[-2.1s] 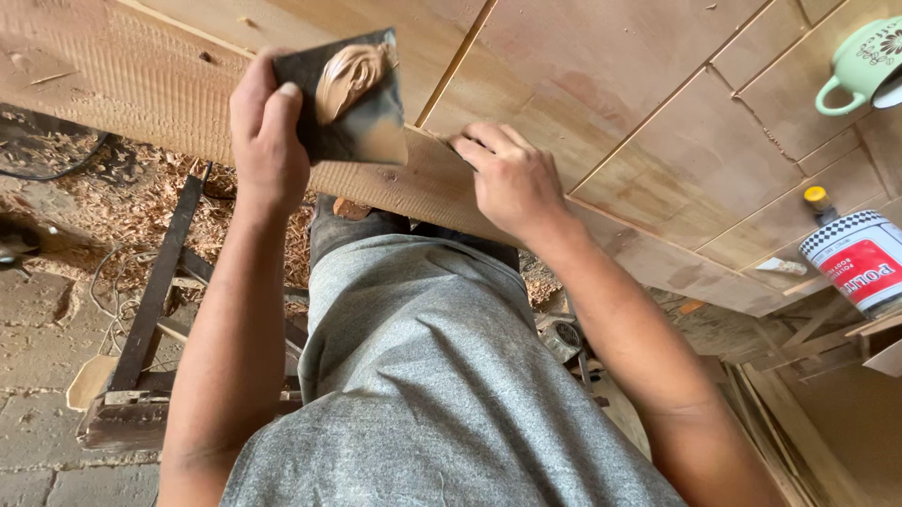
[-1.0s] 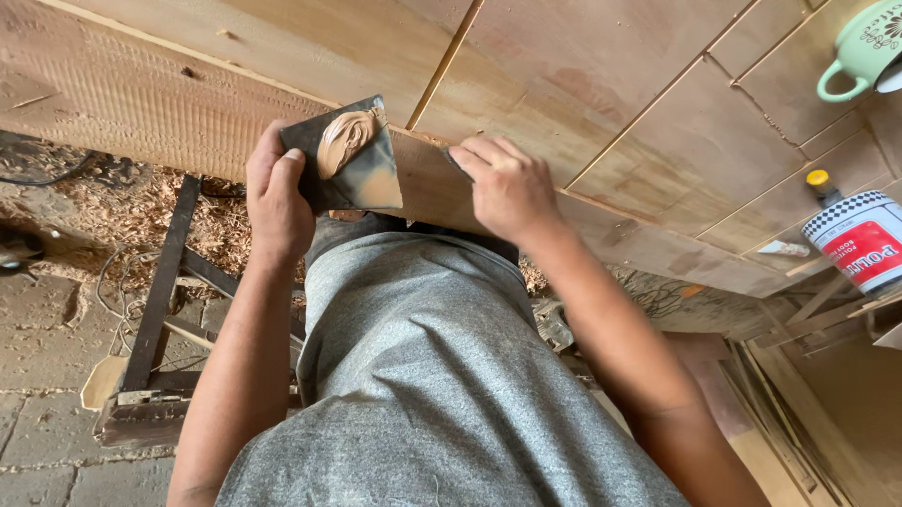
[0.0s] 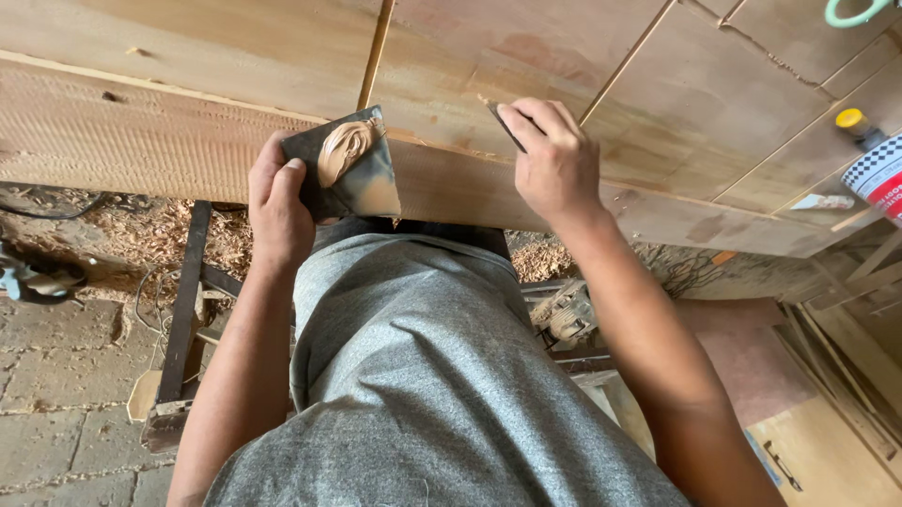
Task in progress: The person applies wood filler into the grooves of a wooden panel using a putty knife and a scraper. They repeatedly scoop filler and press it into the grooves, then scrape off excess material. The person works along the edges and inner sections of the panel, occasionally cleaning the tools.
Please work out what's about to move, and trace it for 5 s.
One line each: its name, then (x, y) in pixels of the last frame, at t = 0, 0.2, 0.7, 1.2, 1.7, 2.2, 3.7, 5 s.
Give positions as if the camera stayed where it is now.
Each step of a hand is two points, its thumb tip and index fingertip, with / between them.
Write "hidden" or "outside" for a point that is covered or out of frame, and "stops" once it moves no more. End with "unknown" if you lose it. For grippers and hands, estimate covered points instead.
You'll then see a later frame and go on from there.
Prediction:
wide metal scraper with filler: (345, 165) (363, 169) (391, 160) (432, 136) (280, 224) (393, 248) (463, 216) (20, 84)
narrow metal putty knife: (507, 125) (487, 160) (518, 153) (488, 193) (410, 129) (384, 124) (548, 246) (355, 132)
left hand: (296, 166)/(316, 151) (317, 166)/(336, 154) (362, 167)/(365, 141) (395, 141)/(399, 112) (260, 259)/(243, 224) (377, 275)/(363, 246) (434, 237)/(440, 208) outside
right hand: (524, 132)/(505, 113) (506, 174)/(486, 148) (525, 156)/(506, 135) (487, 201)/(481, 175) (434, 132)/(402, 122) (409, 137)/(399, 127) (567, 256)/(534, 260) (382, 134)/(347, 125)

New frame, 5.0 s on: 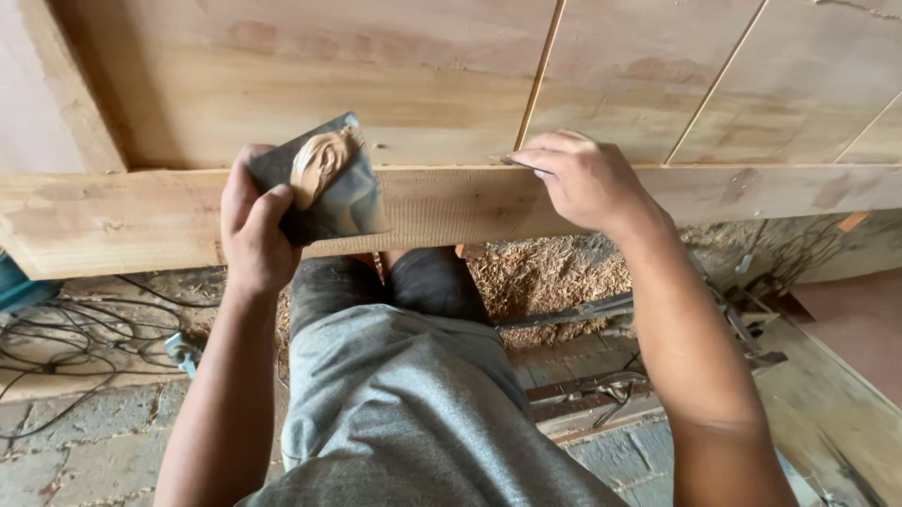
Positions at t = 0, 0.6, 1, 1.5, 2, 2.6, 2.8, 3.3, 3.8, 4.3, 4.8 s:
wide metal scraper with filler: (321, 180) (358, 188) (350, 178) (345, 180) (330, 185) (322, 189) (314, 192) (299, 195) (306, 192) (325, 195) (364, 182)
narrow metal putty knife: (524, 163) (504, 160) (507, 146) (477, 174) (457, 186) (438, 177) (435, 179) (414, 145) (491, 112) (461, 187) (368, 184)
left hand: (280, 194)/(284, 163) (319, 198)/(324, 173) (308, 181)/(317, 161) (306, 183)/(317, 163) (291, 189)/(301, 168) (281, 199)/(291, 179) (276, 200)/(283, 180) (260, 205)/(266, 184) (271, 200)/(276, 183) (293, 199)/(302, 179) (330, 167)/(348, 143)
right hand: (548, 159)/(517, 159) (535, 159)/(502, 170) (536, 146)/(510, 143) (520, 167)/(489, 179) (482, 186)/(453, 175) (464, 183)/(432, 165) (466, 177)/(429, 172) (439, 144)/(414, 137) (515, 111)/(490, 108) (484, 178)/(457, 189) (392, 193)/(363, 185)

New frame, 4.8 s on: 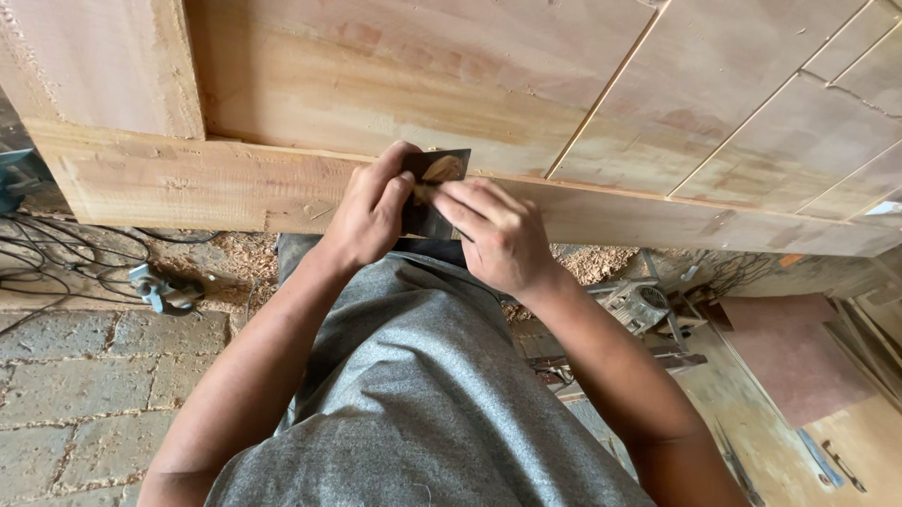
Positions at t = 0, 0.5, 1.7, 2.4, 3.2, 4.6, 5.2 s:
wide metal scraper with filler: (430, 190) (315, 109) (295, 199) (274, 214) (249, 212) (157, 186) (193, 196)
narrow metal putty knife: (440, 197) (466, 173) (419, 181) (376, 160) (312, 139) (237, 157) (281, 153)
left hand: (404, 172)/(421, 151) (242, 109)/(264, 96) (242, 201)/(266, 182) (222, 218)/(242, 194) (198, 222)/(214, 195) (102, 197)/(117, 172) (140, 205)/(162, 187)
right hand: (459, 209)/(436, 197) (495, 185)/(468, 172) (428, 177)/(395, 177) (385, 164)/(358, 156) (328, 150)/(296, 135) (261, 163)/(242, 146) (304, 158)/(279, 128)

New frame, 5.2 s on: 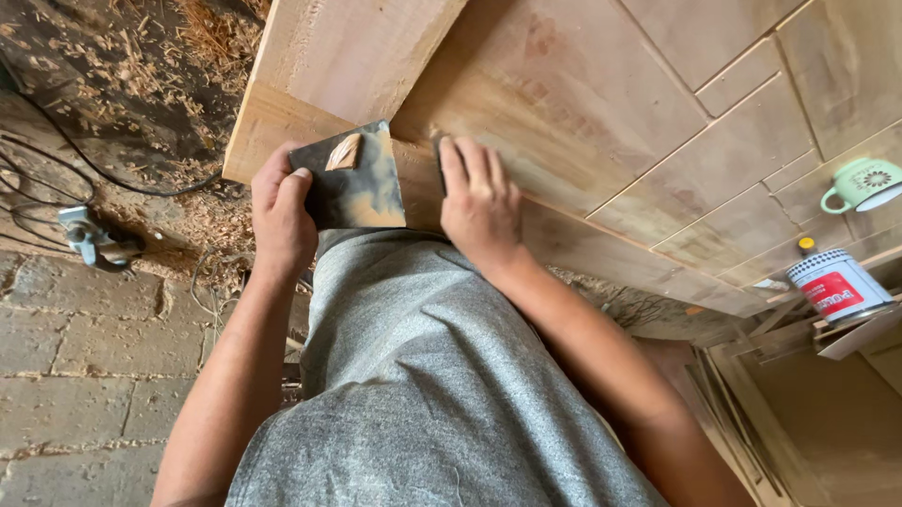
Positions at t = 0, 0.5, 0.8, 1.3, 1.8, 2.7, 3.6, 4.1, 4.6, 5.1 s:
wide metal scraper with filler: (350, 179) (354, 191) (340, 193) (349, 190) (419, 197) (314, 168) (335, 172) (339, 172) (354, 181) (376, 185)
narrow metal putty knife: (440, 162) (451, 137) (403, 157) (457, 186) (430, 212) (400, 145) (426, 152) (475, 153) (473, 195) (482, 197)
left hand: (303, 177)/(324, 165) (310, 191)/(331, 178) (293, 191)/(312, 178) (304, 187)/(325, 170) (386, 176)/(401, 166) (260, 171)/(281, 150) (283, 173)/(303, 157) (288, 175)/(307, 155) (304, 181)/(323, 164) (328, 183)/(347, 172)
right hand: (459, 171)/(445, 143) (473, 154)/(454, 130) (419, 170)/(407, 143) (476, 196)/(453, 173) (452, 209)/(419, 202) (428, 162)/(406, 139) (450, 170)/(426, 147) (495, 171)/(478, 149) (496, 185)/(472, 178) (502, 201)/(480, 181)

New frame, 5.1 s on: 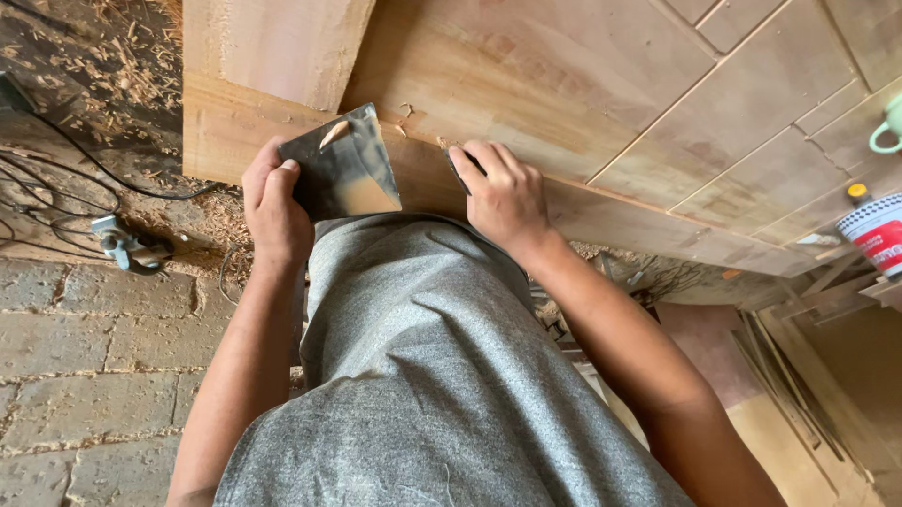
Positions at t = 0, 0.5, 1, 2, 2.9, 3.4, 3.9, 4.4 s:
wide metal scraper with filler: (341, 166) (359, 167) (379, 165) (598, 167) (763, 244) (686, 295) (674, 282) (802, 424)
narrow metal putty knife: (458, 168) (497, 146) (524, 161) (732, 253) (715, 269) (772, 314) (656, 366) outside
left hand: (289, 169)/(309, 155) (308, 165)/(327, 153) (330, 163)/(351, 153) (563, 169)/(572, 143) (729, 237)/(754, 221) (689, 276)/(720, 262) (671, 254)/(708, 243) (758, 384)/(825, 382)
right hand: (481, 170)/(453, 150) (517, 147)/(500, 131) (539, 160)/(516, 162) (729, 280)/(754, 233) (711, 272)/(722, 254) (796, 335)/(794, 322) (676, 383)/(654, 375) outside

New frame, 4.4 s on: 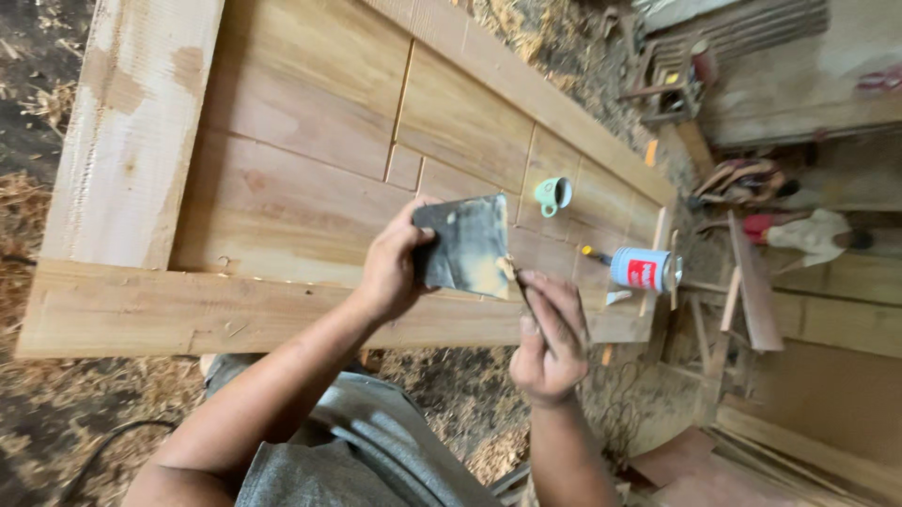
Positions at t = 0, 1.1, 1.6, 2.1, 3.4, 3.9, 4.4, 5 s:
wide metal scraper with filler: (465, 246) (530, 254) (419, 261) (274, 336) (294, 343) (299, 339) (310, 334) (325, 331)
narrow metal putty knife: (527, 296) (609, 297) (480, 266) (207, 245) (221, 267) (270, 274) (324, 279) (373, 283)
left hand: (424, 235)/(443, 215) (505, 262)/(511, 244) (396, 277)/(398, 255) (248, 359)/(240, 335) (276, 364)/(269, 343) (283, 361)/(274, 339) (294, 356)/(285, 333) (309, 353)/(301, 331)
right hand: (528, 313)/(529, 286) (615, 316)/(619, 291) (481, 272)/(471, 259) (225, 232)/(214, 239) (238, 263)/(229, 258) (289, 271)/(268, 268) (345, 276)/(334, 273) (394, 282)/(386, 278)

